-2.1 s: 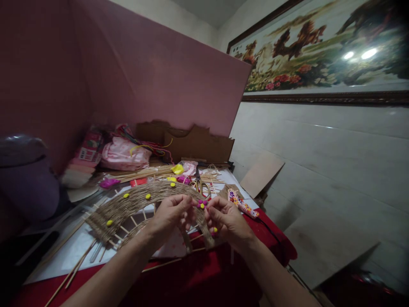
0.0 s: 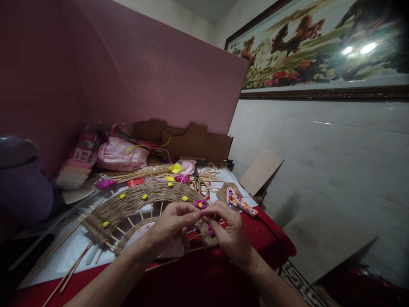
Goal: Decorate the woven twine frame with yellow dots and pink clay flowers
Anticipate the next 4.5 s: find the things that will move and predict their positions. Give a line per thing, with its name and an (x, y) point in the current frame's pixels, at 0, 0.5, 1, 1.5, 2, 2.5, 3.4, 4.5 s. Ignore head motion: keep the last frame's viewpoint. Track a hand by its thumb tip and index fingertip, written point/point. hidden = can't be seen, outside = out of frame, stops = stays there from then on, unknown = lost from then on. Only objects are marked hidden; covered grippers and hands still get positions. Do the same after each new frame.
pink clay lump: (201, 214) (202, 215) (201, 217) (195, 213) (192, 213) (189, 215) (196, 209) (202, 215)
left hand: (202, 213)/(201, 221) (204, 215)/(199, 220) (202, 217)/(199, 221) (193, 213)/(198, 213) (196, 210)/(199, 211) (194, 200)/(194, 212) (196, 210)/(200, 207) (204, 216)/(201, 221)
right hand: (205, 216)/(200, 216) (205, 216)/(203, 218) (203, 219)/(198, 219) (210, 207)/(207, 207) (204, 209)/(204, 207) (209, 206)/(209, 205) (206, 212)/(205, 213) (201, 219)/(202, 215)

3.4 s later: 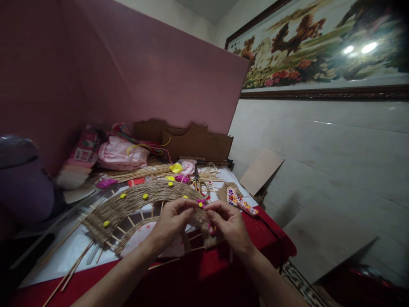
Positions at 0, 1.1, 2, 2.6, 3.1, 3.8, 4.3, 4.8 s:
pink clay lump: (196, 209) (203, 214) (201, 213) (201, 214) (201, 215) (202, 217) (198, 212) hidden
left hand: (197, 210)/(200, 207) (205, 215)/(202, 220) (203, 215)/(202, 213) (203, 210)/(196, 222) (203, 211)/(196, 224) (203, 214)/(199, 220) (202, 207)/(200, 216) (185, 204)/(186, 206)
right hand: (206, 211)/(206, 212) (202, 219)/(202, 215) (207, 214)/(204, 213) (203, 219)/(201, 219) (201, 220)/(200, 218) (205, 218)/(203, 220) (206, 217)/(204, 218) (206, 211)/(202, 213)

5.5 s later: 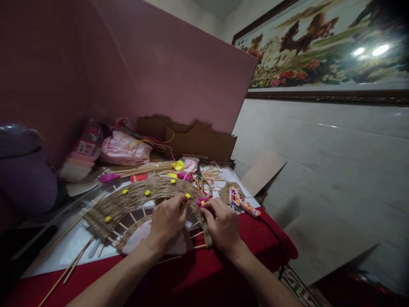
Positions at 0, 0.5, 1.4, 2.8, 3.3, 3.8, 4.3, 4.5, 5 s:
left hand: (186, 202)/(189, 205) (187, 203)/(189, 206) (187, 202)/(189, 205) (186, 202)/(188, 205) (186, 202)/(188, 206) (186, 202)/(188, 205) (187, 199)/(189, 203) (182, 191)/(181, 188) (192, 193)/(192, 190)
right hand: (205, 208)/(204, 211) (206, 209)/(207, 213) (202, 200)/(205, 192) (200, 200)/(199, 189) (202, 205)/(201, 190) (202, 200)/(201, 190) (204, 192)/(203, 188) (210, 185)/(214, 181) (194, 204)/(192, 197)

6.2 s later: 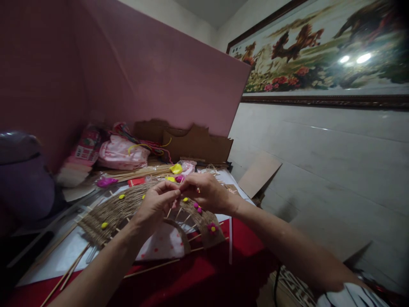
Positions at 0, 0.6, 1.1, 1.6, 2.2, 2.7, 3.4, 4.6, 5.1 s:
pink clay lump: (180, 190) (176, 185) (173, 182) (163, 176) (163, 180) (166, 182) (180, 190) (173, 187) (173, 192)
small pink clay petal: hidden hidden hidden hidden hidden (176, 179) (182, 189) (189, 185) (196, 188)
left hand: (184, 191)/(179, 191) (179, 187)/(175, 188) (174, 184)/(171, 182) (163, 178)/(160, 171) (166, 181)/(161, 175) (169, 178)/(171, 181) (183, 190)/(183, 194) (179, 190)/(180, 185) (178, 185)/(178, 186)
right hand: (183, 193)/(182, 195) (179, 188)/(179, 190) (175, 185)/(175, 186) (165, 175)/(163, 177) (165, 181)/(163, 183) (180, 174)/(180, 179) (179, 191)/(184, 190) (193, 186)/(191, 188) (199, 180)/(195, 192)

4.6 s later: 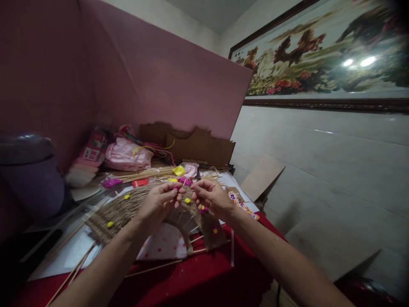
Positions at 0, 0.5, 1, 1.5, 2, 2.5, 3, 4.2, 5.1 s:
pink clay lump: (177, 188) (177, 193) (178, 191) hidden hidden hidden hidden hidden (186, 197)
small pink clay petal: (192, 187) (199, 190) (198, 189) (195, 190) (193, 191) (192, 196) (190, 197) hidden hidden
left hand: (182, 192)/(184, 186) (182, 187)/(182, 187) (182, 187)/(183, 190) (183, 186)/(179, 193) (180, 188)/(180, 192) (181, 198)/(185, 198) (181, 203)/(184, 203) (180, 204)/(184, 203) (187, 195)/(190, 182)
right hand: (196, 187)/(194, 190) (202, 182)/(197, 194) (200, 192)/(198, 188) (194, 193)/(196, 191) (196, 194)/(192, 194) (194, 197)/(193, 197) (191, 199)/(191, 199) (197, 205)/(190, 201) (189, 201)/(186, 192)

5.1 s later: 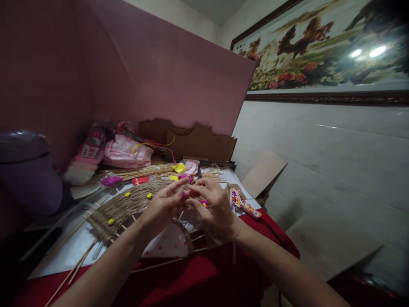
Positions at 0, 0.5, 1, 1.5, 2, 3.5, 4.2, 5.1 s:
pink clay lump: (186, 194) (189, 196) (188, 201) (188, 201) (178, 191) (185, 192) (184, 195) (186, 196)
left hand: (187, 193)/(191, 179) (191, 195)/(189, 195) (192, 199)/(188, 201) (192, 201)/(188, 201) (181, 187)/(184, 188) (188, 195)/(187, 190) (189, 194)/(186, 196) (191, 195)/(192, 195)
right hand: (190, 199)/(186, 190) (191, 200)/(190, 198) (193, 202)/(190, 204) (192, 205)/(191, 207) (195, 193)/(195, 193) (197, 196)/(195, 194) (200, 197)/(195, 195) (202, 199)/(198, 194)

